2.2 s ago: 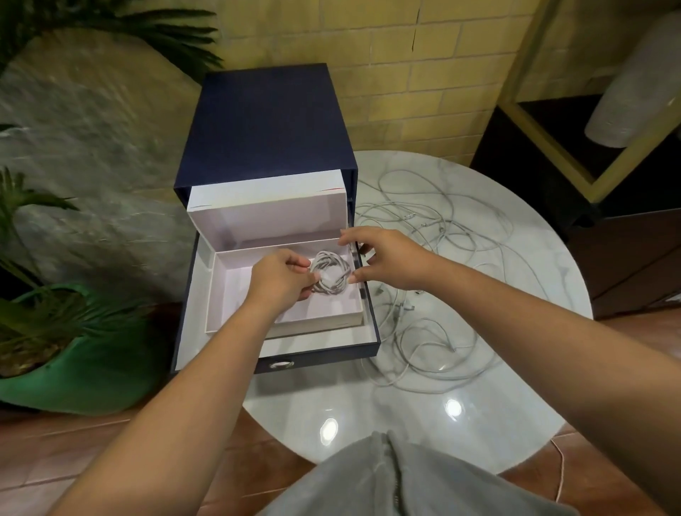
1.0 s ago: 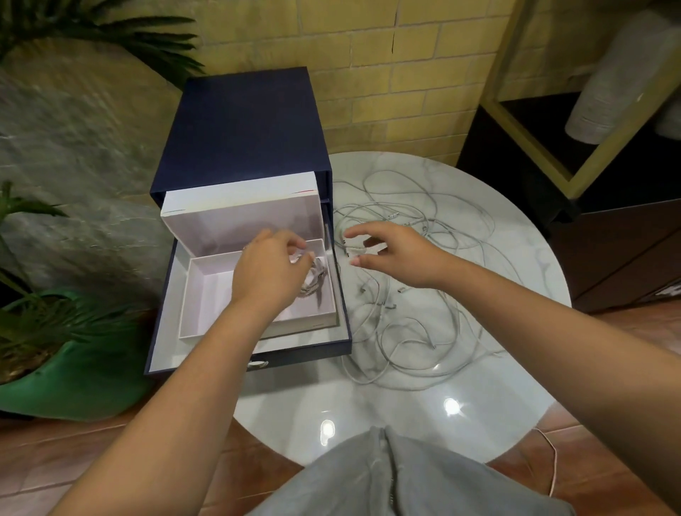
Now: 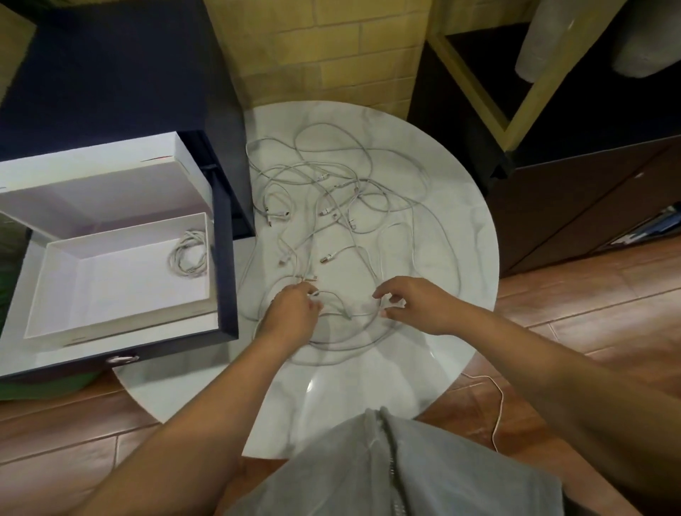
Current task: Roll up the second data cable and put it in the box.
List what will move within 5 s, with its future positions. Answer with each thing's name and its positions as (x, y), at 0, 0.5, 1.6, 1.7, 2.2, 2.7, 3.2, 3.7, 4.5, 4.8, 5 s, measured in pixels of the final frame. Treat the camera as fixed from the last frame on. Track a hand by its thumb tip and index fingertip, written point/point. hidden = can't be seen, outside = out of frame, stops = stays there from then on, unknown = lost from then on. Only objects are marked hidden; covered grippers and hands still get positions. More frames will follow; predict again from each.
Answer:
white data cable: (338, 321) (338, 308) (361, 237) (369, 221) (368, 181) (335, 217) (325, 203) (327, 209) (342, 190) (331, 195) (326, 184)
left hand: (316, 297)/(314, 292) (324, 239)/(344, 238) (305, 190)/(325, 202) (309, 192)/(326, 217) (308, 171)/(327, 209) (305, 126)/(342, 124) (293, 133)/(316, 120) (315, 189)/(323, 187) (308, 171)/(341, 202) (304, 152)/(349, 151) (316, 151)/(331, 130)
right hand: (380, 313)/(373, 297) (368, 316)/(349, 292) (350, 206)/(333, 217) (360, 177)/(339, 186) (379, 131)/(375, 135) (335, 197)/(322, 193) (337, 247)/(327, 248) (331, 230)/(329, 226) (350, 141)/(345, 147) (352, 184)/(353, 206) (337, 234)/(331, 229)

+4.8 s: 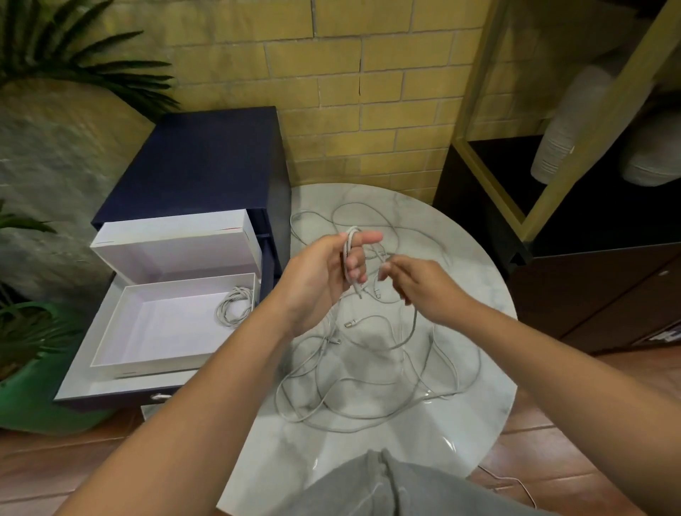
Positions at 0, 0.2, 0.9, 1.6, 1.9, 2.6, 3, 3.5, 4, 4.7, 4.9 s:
white data cable: (364, 270) (360, 261) (372, 284) (388, 274) (387, 256) (378, 239) (361, 241) (353, 243) (350, 268) (366, 266) (365, 264)
left hand: (347, 236)/(383, 239) (356, 235)/(369, 220) (379, 287)/(368, 281) (390, 275)/(392, 290) (382, 258)/(393, 265) (364, 243)/(383, 254) (345, 228)/(381, 245) (352, 232)/(361, 206) (344, 271)/(348, 244) (363, 260)/(379, 293) (362, 259)/(362, 300)
right hand: (382, 263)/(381, 280) (366, 304)/(360, 298) (388, 273)/(392, 273) (414, 259)/(399, 253) (427, 249)/(404, 233) (410, 222)/(409, 220) (396, 221)/(392, 232) (372, 302)/(361, 297) (385, 270)/(383, 272) (390, 243)/(386, 248) (395, 245)/(394, 253)

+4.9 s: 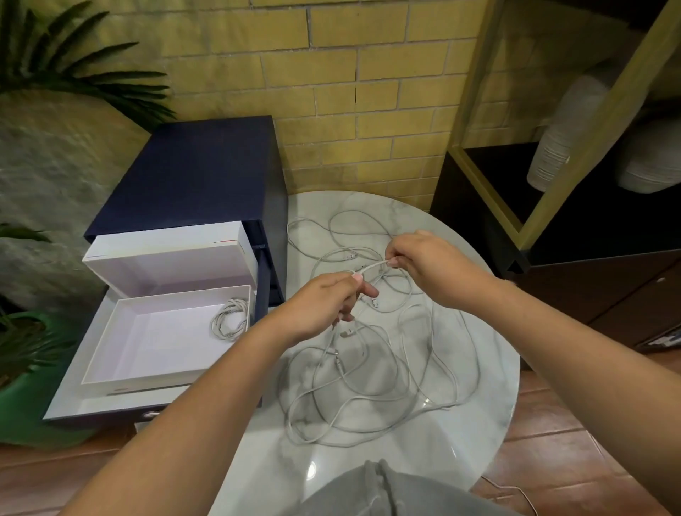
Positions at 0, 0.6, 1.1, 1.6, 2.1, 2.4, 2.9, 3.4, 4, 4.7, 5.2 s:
white data cable: (362, 277) (358, 257) (343, 256) (360, 298) (362, 302) (361, 302) (355, 300) (362, 297) (362, 285) (362, 295) (356, 291)
left hand: (359, 272)/(358, 315) (359, 234)/(381, 226) (350, 257)/(344, 222) (366, 280)/(370, 313) (369, 270)/(368, 315) (365, 269)/(361, 308) (357, 260)/(351, 298) (372, 274)/(378, 272) (364, 264)/(370, 283) (365, 276)/(363, 286) (353, 264)/(351, 277)
right hand: (392, 257)/(391, 265) (381, 278)/(393, 287) (380, 313)/(358, 311) (381, 287)/(383, 289) (375, 277)/(367, 274) (373, 274)/(363, 272) (364, 304)/(360, 285) (375, 297)/(358, 265) (365, 287)/(368, 260) (366, 286)/(370, 301) (360, 286)/(351, 298)

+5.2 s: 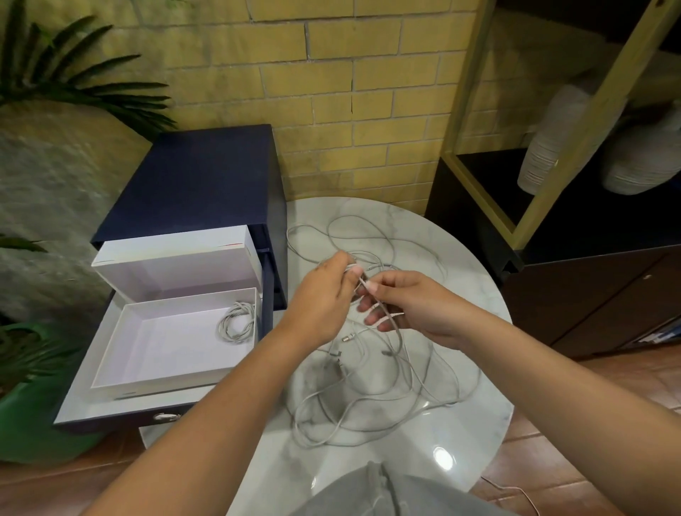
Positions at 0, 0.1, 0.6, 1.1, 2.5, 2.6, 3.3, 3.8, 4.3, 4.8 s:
white data cable: (362, 289) (359, 287) (352, 302) (358, 290) (359, 300) (359, 298) (359, 284) (350, 278) (337, 275) (342, 282)
left hand: (359, 263)/(357, 276) (358, 260)/(361, 277) (360, 263)/(364, 295) (350, 252)/(353, 279) (353, 279)/(354, 282) (353, 280)/(353, 277) (351, 263)/(350, 274) (343, 255)/(343, 249) (336, 249)/(316, 223) (330, 247)/(340, 237)
right hand: (366, 284)/(357, 296) (359, 291)/(360, 301) (371, 275)/(369, 280) (354, 292)/(348, 274) (367, 286)/(367, 267) (370, 286)/(365, 272) (359, 290)/(369, 286) (367, 286)/(367, 280) (351, 290)/(352, 278) (358, 275)/(363, 282)

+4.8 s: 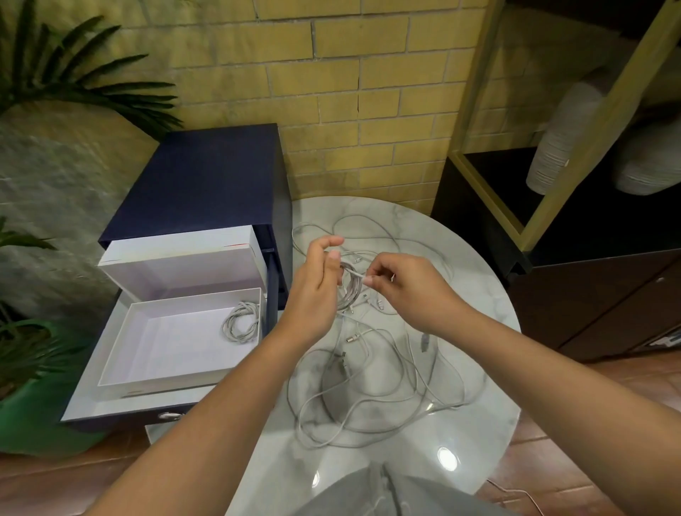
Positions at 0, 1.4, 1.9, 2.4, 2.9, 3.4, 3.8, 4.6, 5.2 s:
white data cable: (347, 284) (368, 282) (363, 292) (366, 288) (369, 297) (367, 300) (366, 299) (362, 280) (348, 298)
left hand: (335, 248)/(345, 238) (355, 283)/(374, 244) (351, 270)/(346, 275) (364, 278)/(363, 285) (365, 282)/(362, 280) (361, 278)/(355, 286) (363, 275)/(358, 290) (354, 276)/(351, 274) (346, 277)/(352, 283)
right hand: (363, 276)/(368, 284) (371, 274)/(373, 251) (374, 273)/(381, 244) (367, 286)/(369, 265) (378, 293)/(376, 276) (392, 282)/(384, 278) (389, 279)/(388, 283) (376, 277)/(381, 269) (351, 290)/(349, 284)

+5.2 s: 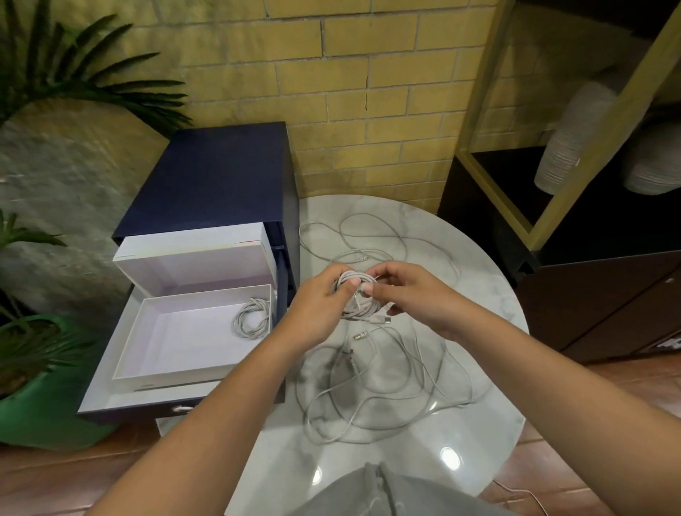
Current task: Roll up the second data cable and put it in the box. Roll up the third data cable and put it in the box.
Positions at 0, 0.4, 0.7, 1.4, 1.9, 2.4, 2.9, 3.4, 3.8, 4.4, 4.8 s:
white data cable: (359, 295) (302, 286) (244, 305) (253, 315) (252, 315) (250, 318) stops
white data cable: hidden hidden hidden hidden hidden hidden hidden (378, 400) (382, 394) (395, 329) (404, 246)
left hand: (357, 274)/(363, 280) (297, 277)/(292, 267) (236, 295)/(226, 280) (248, 302)/(232, 302) (260, 328)/(246, 305) (245, 305)/(236, 298) (290, 293)/(293, 292) (365, 359)/(377, 356) (357, 382)/(370, 373) (360, 327)/(367, 326) (376, 252)/(370, 281)
right hand: (362, 287)/(360, 281) (311, 293)/(319, 290) (269, 328)/(274, 296) (260, 355)/(262, 310) (259, 357)/(261, 313) (259, 356)/(261, 302) (350, 317)/(349, 316) (407, 381)/(399, 372) (419, 380)/(399, 377) (412, 310)/(411, 316) (414, 236)/(417, 241)

